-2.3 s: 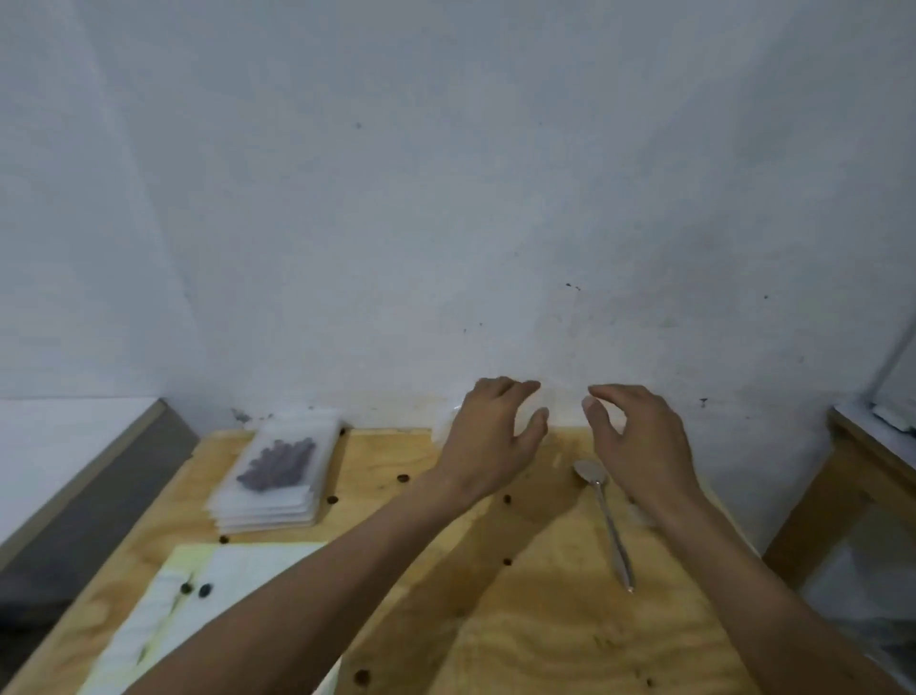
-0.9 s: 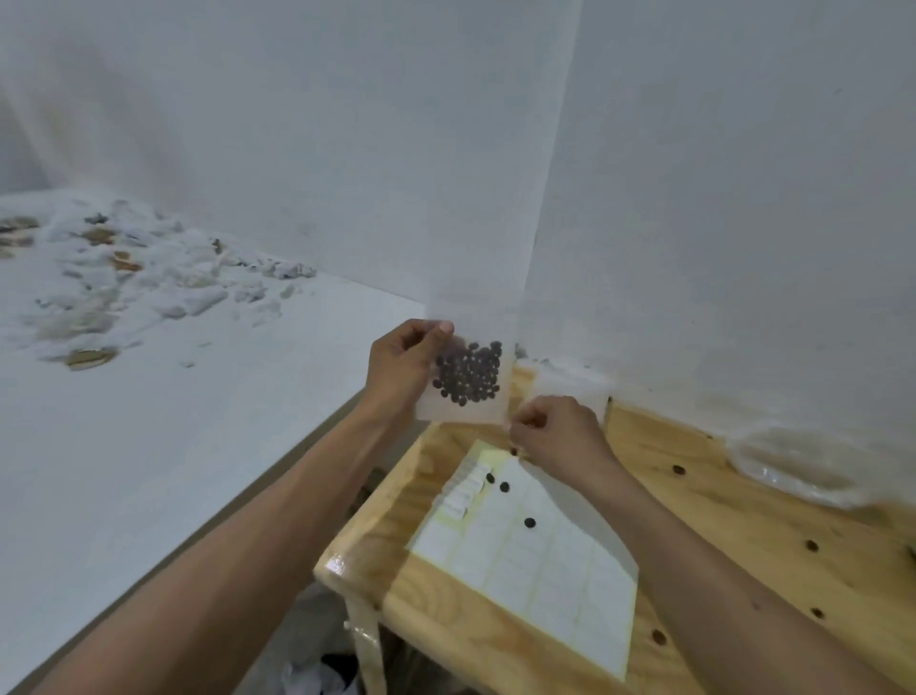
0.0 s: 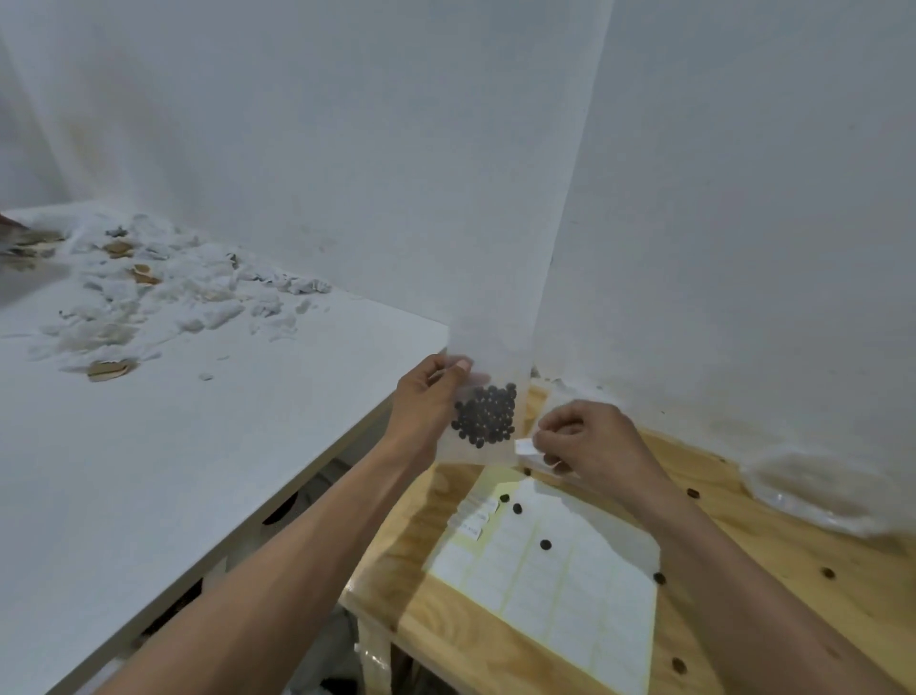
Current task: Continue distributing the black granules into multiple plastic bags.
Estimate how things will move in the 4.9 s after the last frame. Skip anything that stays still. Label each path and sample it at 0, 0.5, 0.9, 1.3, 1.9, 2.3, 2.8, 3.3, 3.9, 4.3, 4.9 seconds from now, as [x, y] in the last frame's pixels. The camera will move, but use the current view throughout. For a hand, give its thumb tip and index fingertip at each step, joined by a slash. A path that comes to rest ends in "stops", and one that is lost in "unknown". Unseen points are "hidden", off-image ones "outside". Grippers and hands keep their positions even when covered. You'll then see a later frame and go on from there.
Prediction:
clear pouch of black granules: [485, 410] [605, 426] [627, 428] [644, 431] [680, 450] [710, 456] outside outside outside outside outside
small white sticker label: [525, 447] [610, 372] [631, 375] [640, 375] [762, 407] [851, 431] outside outside outside stops
left hand: [467, 359]/[471, 365] [589, 363]/[596, 372] [634, 374]/[628, 380] [641, 377]/[639, 385] [683, 389]/[685, 398] [714, 394]/[718, 407] outside/[898, 448] outside outside outside [592, 419]/[555, 413]
right hand: [539, 438]/[544, 437] [632, 372]/[630, 371] [654, 370]/[651, 371] [673, 369]/[719, 354] [697, 381]/[697, 399] [738, 387]/[725, 402] outside outside outside outside [677, 422]/[679, 433]

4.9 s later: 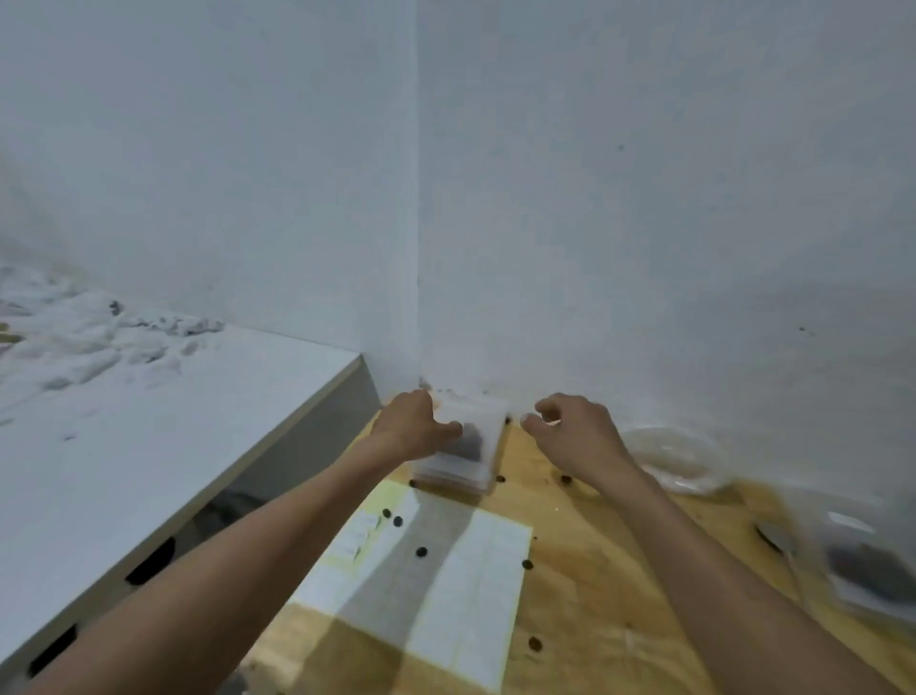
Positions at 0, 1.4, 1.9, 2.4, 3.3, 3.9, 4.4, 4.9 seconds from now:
clear pouch of black granules: [467, 441] [335, 426] [332, 436] [408, 433] [477, 431] [524, 433] [605, 425] [871, 509]
small white sticker label: hidden hidden [355, 508] [414, 392] [482, 380] hidden hidden [839, 461]
left hand: [459, 424]/[429, 423] [306, 398]/[309, 402] [302, 408]/[308, 405] [391, 381]/[394, 388] [471, 379]/[476, 388] [512, 377]/[517, 384] [591, 394]/[555, 386] [866, 545]/[812, 491]
right hand: [526, 416]/[533, 425] [372, 513]/[382, 510] [372, 505]/[389, 511] [424, 393]/[427, 398] [488, 375]/[516, 376] [534, 372]/[533, 378] [631, 424]/[639, 408] [895, 508]/[909, 491]

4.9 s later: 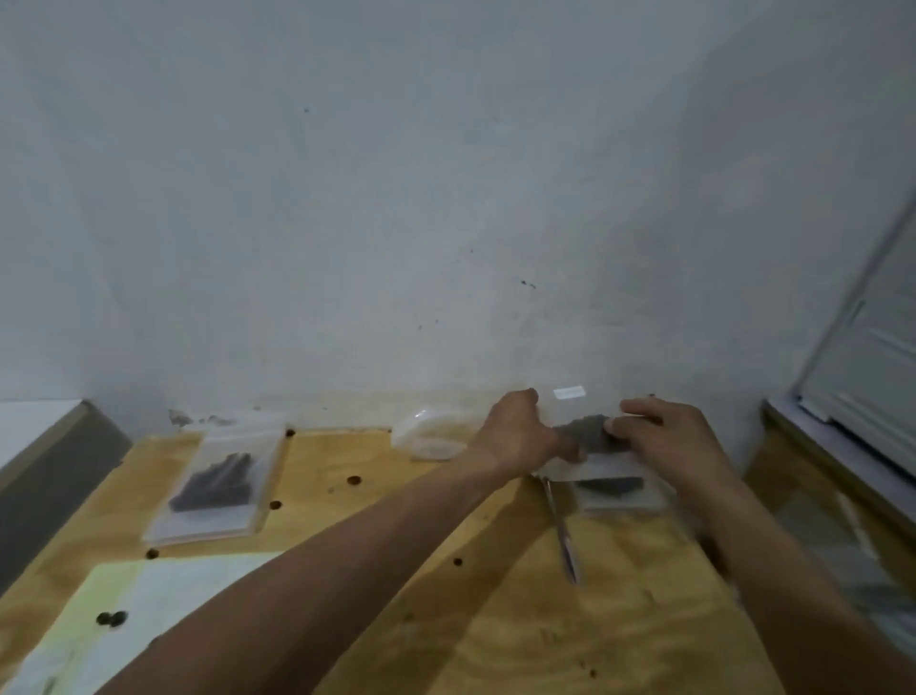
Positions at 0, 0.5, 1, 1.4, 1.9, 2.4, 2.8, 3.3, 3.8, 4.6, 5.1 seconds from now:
clear pouch of black granules: [587, 430] [614, 460] [606, 469] stops
clear pouch of black granules: [216, 484] [216, 484] [216, 484] [216, 484] [216, 484] [184, 450] [32, 481] outside outside [261, 452] [292, 447]
small white sticker label: [570, 393] [592, 428] stops
small white sticker label: hidden hidden hidden hidden hidden hidden hidden hidden outside [221, 398] [267, 393]
left hand: [588, 462]/[554, 425] [620, 492]/[576, 462] [589, 428]/[548, 388] [367, 380]/[345, 362] [179, 487]/[159, 499] [133, 418]/[130, 448] outside outside outside [231, 378]/[252, 381] [285, 391]/[285, 383]
right hand: [608, 422]/[619, 403] [633, 455]/[639, 455] [619, 423]/[635, 410] [427, 371]/[445, 354] [256, 468]/[271, 490] [232, 444]/[232, 444] [117, 523]/[120, 510] [65, 649]/[84, 648] [56, 565]/[73, 571] [265, 385]/[275, 379] [294, 382]/[360, 347]

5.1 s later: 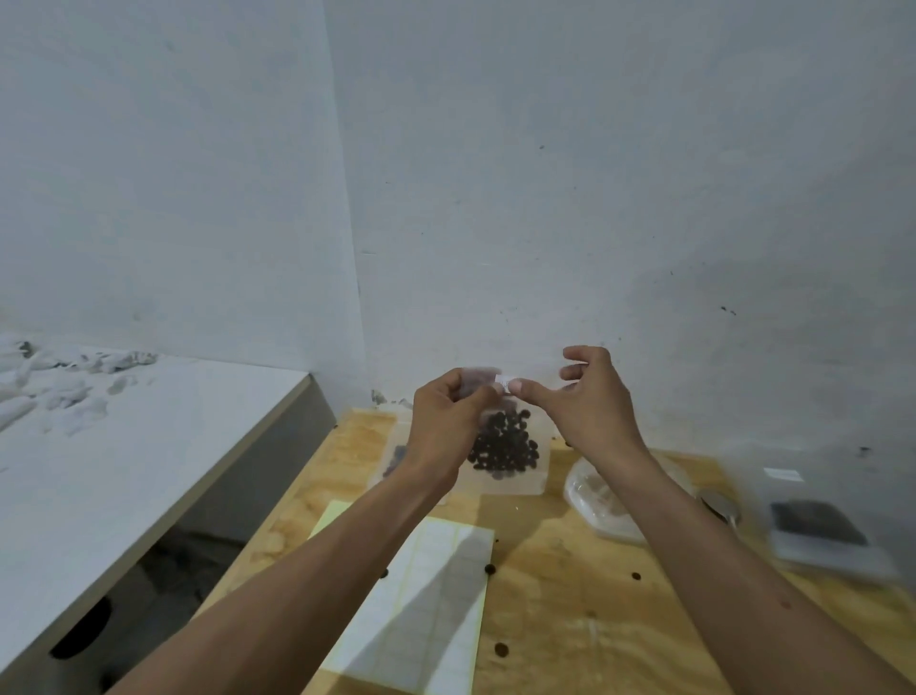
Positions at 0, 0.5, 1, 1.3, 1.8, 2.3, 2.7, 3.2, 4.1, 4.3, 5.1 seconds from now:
clear pouch of black granules: [505, 434] [537, 448] [719, 417] [830, 459] [820, 497] [806, 511] stops
clear pouch of black granules: [395, 460] [395, 460] [395, 460] [395, 460] [395, 460] [395, 460] [395, 460] [413, 461] [326, 429] [289, 450] [347, 464]
small white sticker label: [504, 384] [606, 379] [710, 375] [819, 421] [804, 464] [793, 465] [783, 466] stops
left hand: [501, 385]/[498, 379] [525, 383]/[526, 388] [700, 426]/[638, 382] [833, 495]/[748, 432] [824, 524]/[776, 504] [754, 445]/[696, 405] [506, 406]/[469, 383] [404, 451]/[380, 439] [313, 401]/[311, 403] [272, 422]/[275, 418] [334, 405]/[346, 413]
right hand: [509, 379]/[558, 355] [538, 383]/[544, 393] [740, 406]/[758, 385] [854, 452]/[878, 435] [844, 501]/[868, 517] [772, 438]/[796, 419] [545, 403]/[565, 384] [431, 450]/[447, 474] [369, 489]/[381, 473] [315, 562]/[344, 564] [375, 423]/[380, 420]

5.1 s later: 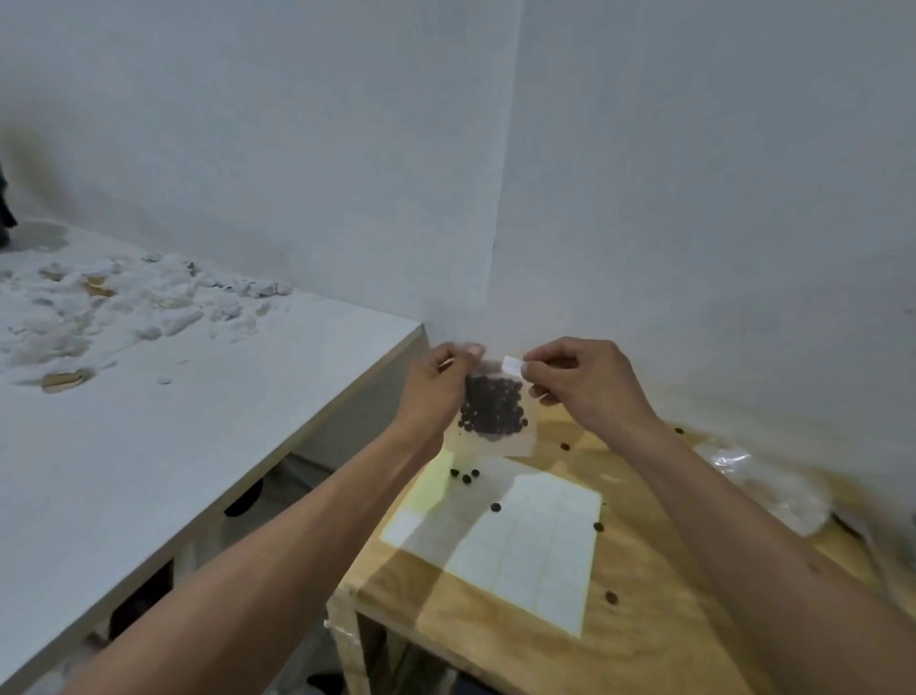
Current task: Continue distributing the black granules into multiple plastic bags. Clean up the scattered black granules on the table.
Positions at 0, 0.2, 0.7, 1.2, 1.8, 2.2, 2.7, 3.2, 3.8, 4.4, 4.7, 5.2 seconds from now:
clear pouch of black granules: [492, 400] [552, 398] [610, 405] [654, 414] [719, 412] outside outside outside outside hidden hidden hidden
small white sticker label: [512, 367] [565, 351] [625, 359] [677, 363] [738, 367] outside outside outside outside hidden hidden hidden
left hand: [479, 346]/[487, 357] [535, 343]/[544, 351] [604, 363]/[598, 365] [625, 367]/[625, 381] [692, 373]/[652, 378] outside/[873, 440] outside outside/[905, 449] [562, 400]/[541, 383] [467, 423]/[467, 397] stops
right hand: [523, 367]/[526, 366] [573, 353]/[570, 355] [615, 357]/[621, 359] [647, 364]/[659, 390] [729, 410]/[745, 390] outside outside outside [664, 400]/[660, 387] [475, 466]/[470, 469] [500, 449]/[489, 459] [462, 472]/[471, 481]

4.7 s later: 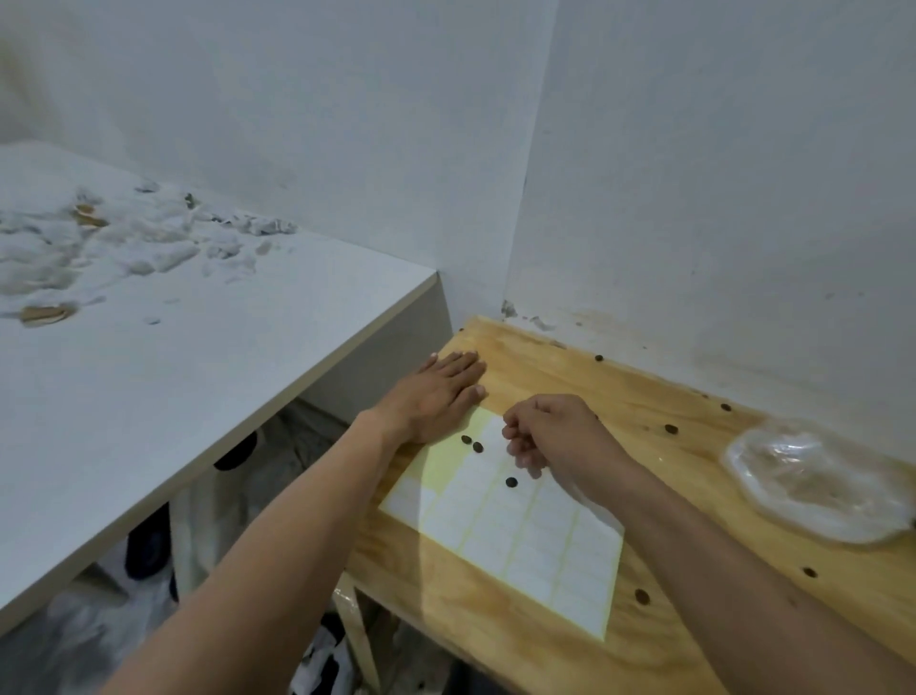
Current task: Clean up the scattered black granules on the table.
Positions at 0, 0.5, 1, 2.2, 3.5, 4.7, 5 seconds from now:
left hand: [481, 385]/[483, 357] [480, 386]/[482, 358] [482, 385]/[484, 357] [482, 386]/[481, 363] [551, 381]/[536, 361] [616, 389]/[586, 373] [617, 390]/[587, 368]
right hand: [518, 419]/[504, 430] [472, 442]/[482, 453] [459, 437]/[466, 438] [590, 418]/[591, 427] [598, 354]/[611, 376] [739, 398]/[728, 404] [744, 377]/[765, 402]

